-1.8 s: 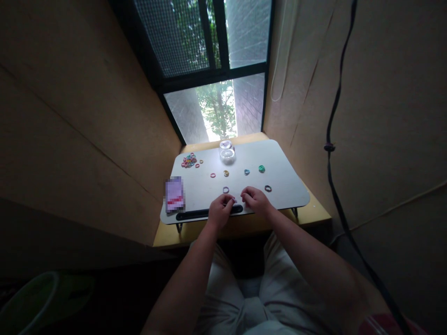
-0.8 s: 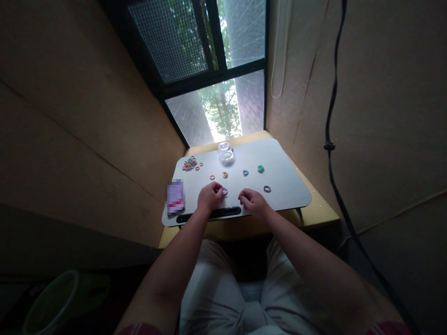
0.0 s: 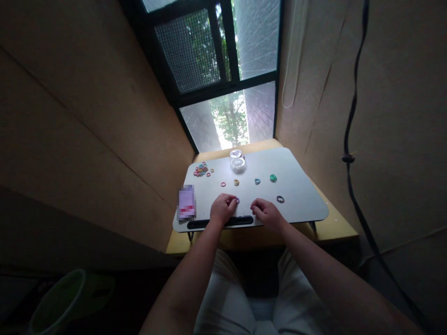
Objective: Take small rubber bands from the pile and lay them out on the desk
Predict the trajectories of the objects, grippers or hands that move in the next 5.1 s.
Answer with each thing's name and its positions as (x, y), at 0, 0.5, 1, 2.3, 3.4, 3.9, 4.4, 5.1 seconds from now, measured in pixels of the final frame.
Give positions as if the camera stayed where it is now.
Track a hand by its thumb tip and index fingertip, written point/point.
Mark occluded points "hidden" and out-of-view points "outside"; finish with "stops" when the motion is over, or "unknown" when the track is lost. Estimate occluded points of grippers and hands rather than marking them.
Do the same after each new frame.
yellow rubber band: hidden hidden hidden hidden (202, 167) (247, 210) stops
left hand: (236, 200)/(237, 200) (228, 198)/(229, 197) (203, 181)/(204, 179) (201, 174)/(204, 174) (201, 169)/(202, 168) (246, 210)/(247, 209) (247, 210)/(249, 212) (248, 211)/(249, 212)

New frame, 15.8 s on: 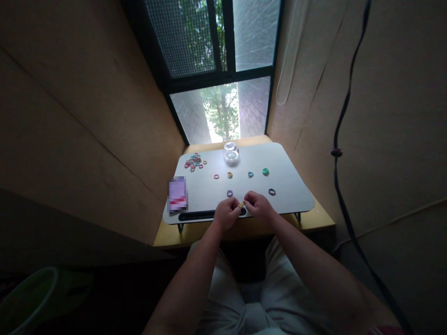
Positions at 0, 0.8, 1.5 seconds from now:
left hand: (240, 207)/(237, 211) (242, 203)/(240, 204) (242, 201)/(241, 203)

